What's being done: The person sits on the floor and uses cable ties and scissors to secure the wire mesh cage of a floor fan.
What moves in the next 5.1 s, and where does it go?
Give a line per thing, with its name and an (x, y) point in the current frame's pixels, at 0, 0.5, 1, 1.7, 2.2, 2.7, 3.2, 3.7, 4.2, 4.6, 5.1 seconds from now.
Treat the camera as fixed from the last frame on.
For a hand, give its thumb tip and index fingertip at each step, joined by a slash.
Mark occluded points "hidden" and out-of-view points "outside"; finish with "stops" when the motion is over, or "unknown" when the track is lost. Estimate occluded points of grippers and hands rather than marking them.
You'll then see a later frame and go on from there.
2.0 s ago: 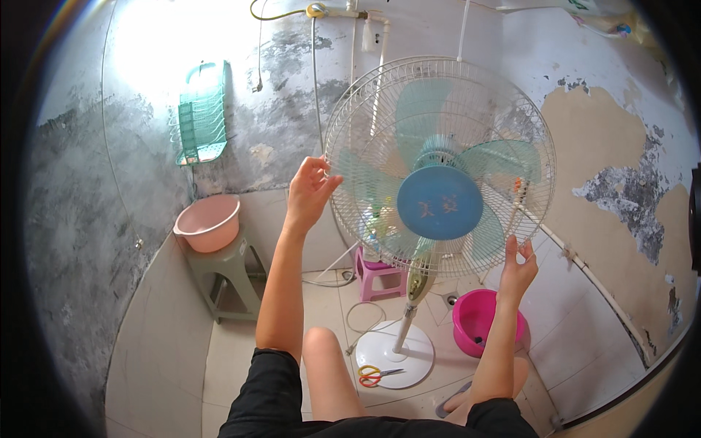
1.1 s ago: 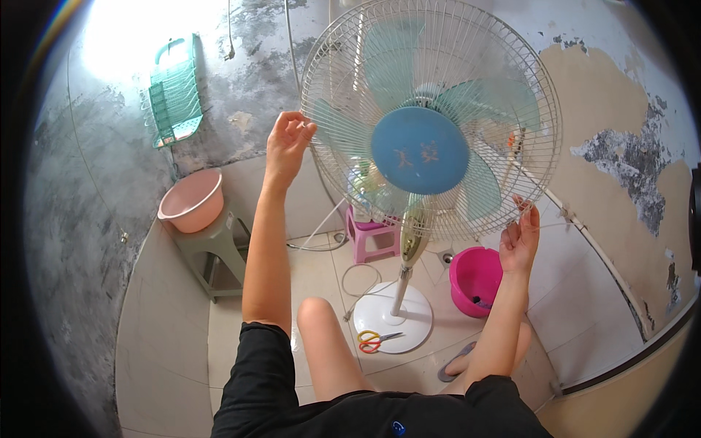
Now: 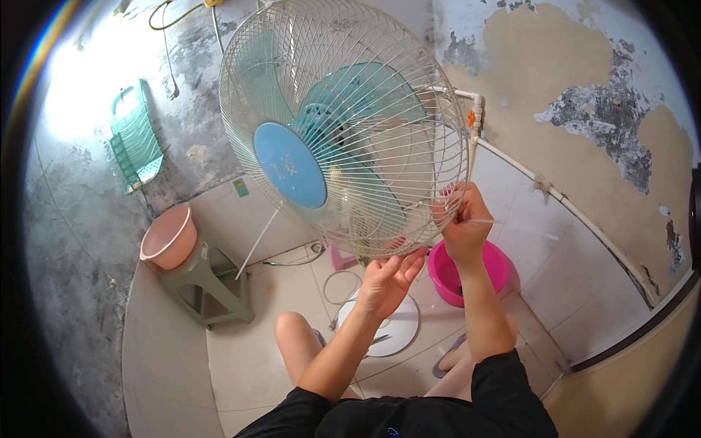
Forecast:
floor fan with wire cage and blue blades: (345, 137) (352, 139) (351, 142) (357, 151) (357, 151) (374, 145) (374, 175) (380, 168) (392, 166) (395, 170) (403, 169)
white cable tie: (498, 224) (515, 244) (513, 231) (289, 251) (286, 223) (289, 235) (288, 235) (290, 223) stops
white cable tie: (260, 239) (260, 239) (260, 239) (262, 219) (264, 208) (272, 219) (275, 219) (271, 230) (285, 236) (297, 223) (309, 227)
left hand: (397, 257)/(407, 238) (394, 256)/(396, 238) (398, 252)/(404, 238) (295, 249)/(302, 246) (293, 216)/(303, 204) (303, 231)/(307, 228) (300, 232)/(306, 229) (300, 221)/(299, 227) (303, 223)/(306, 226) stops
right hand: (428, 207)/(441, 199) (438, 221)/(446, 216) (454, 230)/(455, 218) (336, 288)/(332, 278) (302, 243)/(301, 234) (305, 230)/(300, 226) (302, 232)/(293, 231) (303, 228)/(292, 227) (306, 231)/(297, 224) (302, 229)/(293, 225) (303, 225)/(293, 226)

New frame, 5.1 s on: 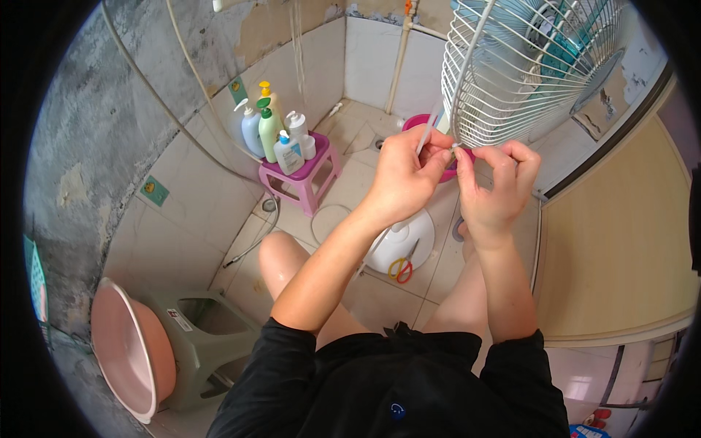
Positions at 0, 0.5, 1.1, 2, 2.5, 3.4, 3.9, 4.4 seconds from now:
floor fan with wire cage and blue blades: (528, 68) (465, 106) (465, 106) (465, 106) (531, 64) (531, 73) (530, 79) (518, 83)
scissors with yellow and orange handles: (404, 264) (404, 264) (396, 266) (470, 229) (466, 219) (482, 227) (469, 229) (467, 230)
white cable tie: (414, 164) (374, 219) (367, 272) (382, 170) (400, 149) (419, 168) stops
white cable tie: (451, 151) (336, 187) (222, 232) (412, 169) (431, 135) (430, 201) (446, 213) (435, 220)
left hand: (451, 152)/(452, 150) (391, 199)/(398, 198) (377, 266)/(382, 277) (415, 144)/(411, 129) (434, 142)/(433, 133) (444, 146)/(445, 139) stops
right hand: (462, 152)/(476, 156) (426, 217)/(430, 213) (387, 271)/(399, 271) (459, 251)/(462, 253) (452, 248)/(457, 245) (469, 252)/(479, 241) (459, 254)/(470, 251) (458, 253)/(469, 249)

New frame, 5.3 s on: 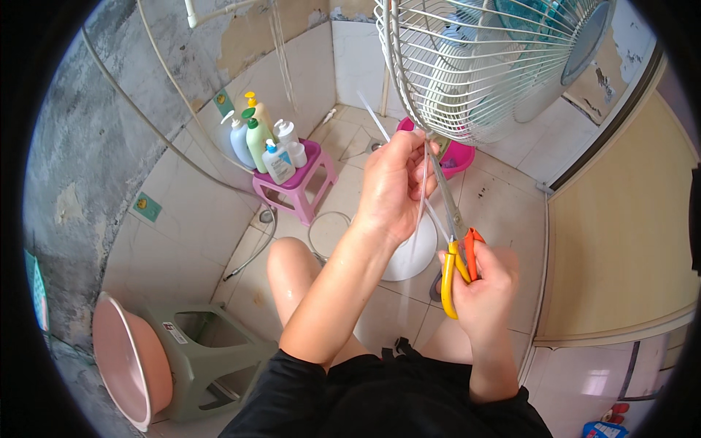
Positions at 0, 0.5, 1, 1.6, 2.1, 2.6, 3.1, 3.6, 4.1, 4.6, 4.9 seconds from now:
floor fan with wire cage and blue blades: (487, 64) (479, 68) (477, 65) (473, 63) (482, 68) (470, 69) (478, 64) (486, 56) (483, 68) (495, 59) (505, 56)
scissors with yellow and orange handles: (458, 232) (465, 228) (457, 229) (467, 225) (455, 231) (457, 218) (463, 219) (456, 219) (458, 224) (459, 223) (467, 231)
white cable tie: (403, 164) (402, 168) (401, 162) (399, 165) (405, 179) (393, 168) (393, 169) (395, 166) (396, 174) (389, 170) (383, 171)
white cable tie: (421, 208) (435, 214) (430, 217) (434, 222) (439, 219) (420, 220) (421, 229) (435, 218) (440, 202) (418, 205) (397, 214)
left hand: (420, 138)/(425, 143) (411, 135)/(424, 148) (412, 143)/(426, 152) (409, 142)/(422, 150) (412, 153)/(425, 162) (398, 142)/(411, 149) (398, 141)/(412, 150) (398, 142)/(413, 151) (411, 150)/(412, 149) (418, 152)/(412, 140) (415, 150)/(415, 143)
right hand: (454, 259)/(465, 252) (461, 258)/(475, 248) (446, 252)/(470, 245) (458, 253)/(474, 246) (449, 252)/(476, 240) (447, 244)/(477, 225) (455, 242)/(479, 233) (449, 246)/(475, 236) (444, 252)/(456, 247) (453, 254)/(463, 243) (466, 262)/(454, 253)

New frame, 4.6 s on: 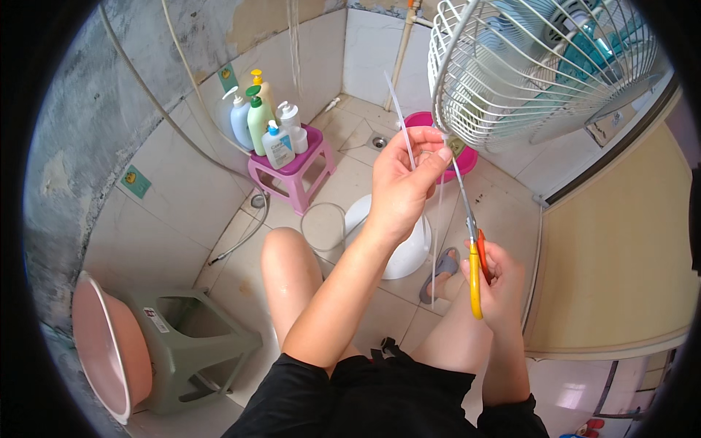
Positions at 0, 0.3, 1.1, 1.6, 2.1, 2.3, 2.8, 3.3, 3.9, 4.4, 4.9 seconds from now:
floor fan with wire cage and blue blades: (537, 71) (546, 70) (542, 87) (533, 96) (534, 101) (533, 100) (537, 98) (523, 94) (505, 97) stops
scissors with yellow and orange handles: (473, 230) (482, 240) (492, 237) (476, 242) (480, 235) (488, 237) (478, 243) (483, 231) (470, 233) (488, 226) (491, 227)
white cable tie: (440, 208) (417, 215) (409, 243) (400, 244) (409, 247) (409, 247) (422, 249) (454, 215) (448, 221) (433, 229) (444, 232)
left hand: (447, 152)/(441, 138) (445, 150)/(444, 142) (445, 145)/(450, 145) (442, 144)/(445, 140) (449, 144)/(448, 144) (448, 146)/(447, 144) (449, 147)/(447, 147) (433, 132)/(434, 139) stops
right hand: (464, 262)/(474, 251) (479, 271)/(467, 261) (521, 253)/(468, 284) (464, 273)/(468, 261) (471, 266)/(484, 247) (478, 267)/(489, 254) (467, 280)/(476, 272) (473, 263)/(484, 262) (463, 260)/(485, 246) (488, 254)/(503, 236) (493, 259)/(506, 237)

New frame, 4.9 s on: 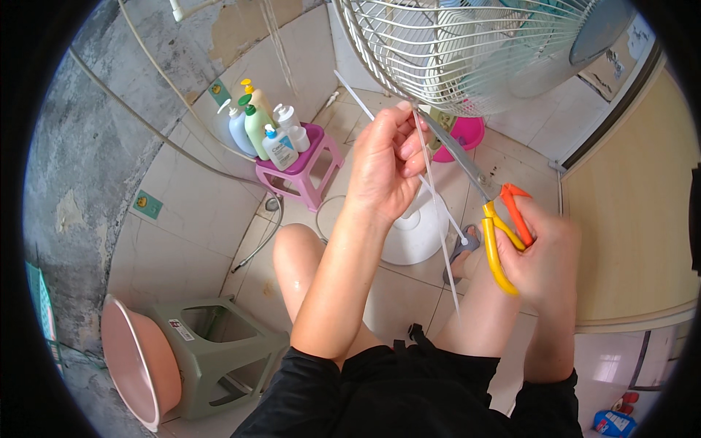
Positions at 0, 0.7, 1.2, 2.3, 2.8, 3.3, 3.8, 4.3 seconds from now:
floor fan with wire cage and blue blades: (476, 53) (475, 52) (478, 50) (477, 20) outside outside outside outside
scissors with yellow and orange handles: (490, 195) (474, 198) (487, 190) (454, 228) (494, 186) (491, 176) (499, 193) (513, 194)
white cable tie: (402, 151) (404, 146) (404, 157) (369, 155) (387, 133) (378, 144) (393, 132) (410, 136)
white cable tie: (436, 206) (440, 203) (429, 214) (403, 111) (421, 111) (419, 109) (442, 145) (441, 109)
left hand: (402, 106)/(412, 117) (404, 104)/(409, 114) (398, 104)/(406, 115) (401, 114)/(400, 114) (413, 116)/(418, 121) (411, 112)/(416, 118) (427, 111)/(431, 113) (442, 120)/(435, 115)
right hand: (496, 230)/(508, 203) (473, 232)/(490, 208) (493, 219)/(508, 192) (441, 247)/(455, 245) (487, 215)/(486, 199) (484, 201)/(490, 186) (489, 212)/(506, 199) (499, 224)/(501, 207)

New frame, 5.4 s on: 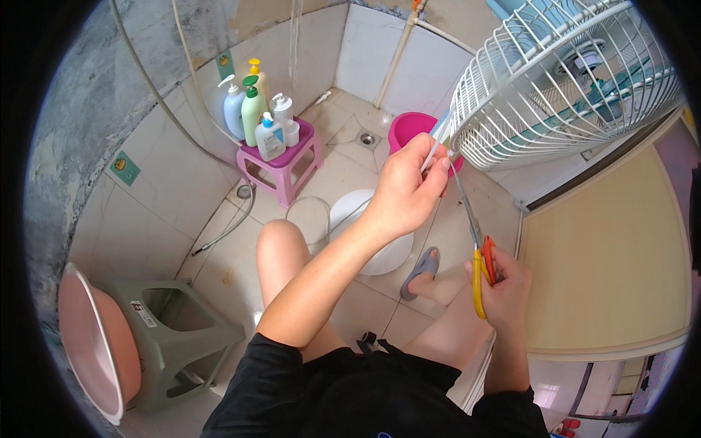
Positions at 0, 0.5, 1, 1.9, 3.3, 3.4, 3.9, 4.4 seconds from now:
floor fan with wire cage and blue blades: (564, 90) (562, 92) (563, 87) (562, 87) (550, 83) (566, 69) (593, 59) (586, 61)
scissors with yellow and orange handles: (478, 241) (475, 238) (474, 239) (471, 239) (447, 275) (469, 280) (532, 164) (544, 159)
white cable tie: (418, 181) (415, 194) (419, 198) (415, 205) (374, 151) (356, 126) (358, 83) (371, 92)
white cable tie: (450, 155) (451, 156) (451, 157) (449, 155) (410, 208) (426, 213) (426, 118) (431, 115)
left hand: (445, 163)/(446, 162) (447, 162)/(450, 163) (445, 163)/(447, 166) (445, 166)/(447, 166) (413, 156)/(412, 133) (410, 109)/(400, 89) (421, 78)/(409, 72) (427, 89)/(414, 83)
right hand: (469, 263)/(477, 258) (466, 264)/(476, 251) (465, 261)/(474, 260) (468, 262)/(464, 256) (442, 295)/(448, 289) (451, 292)/(459, 278) (483, 179)/(515, 132) (504, 148)/(538, 148)

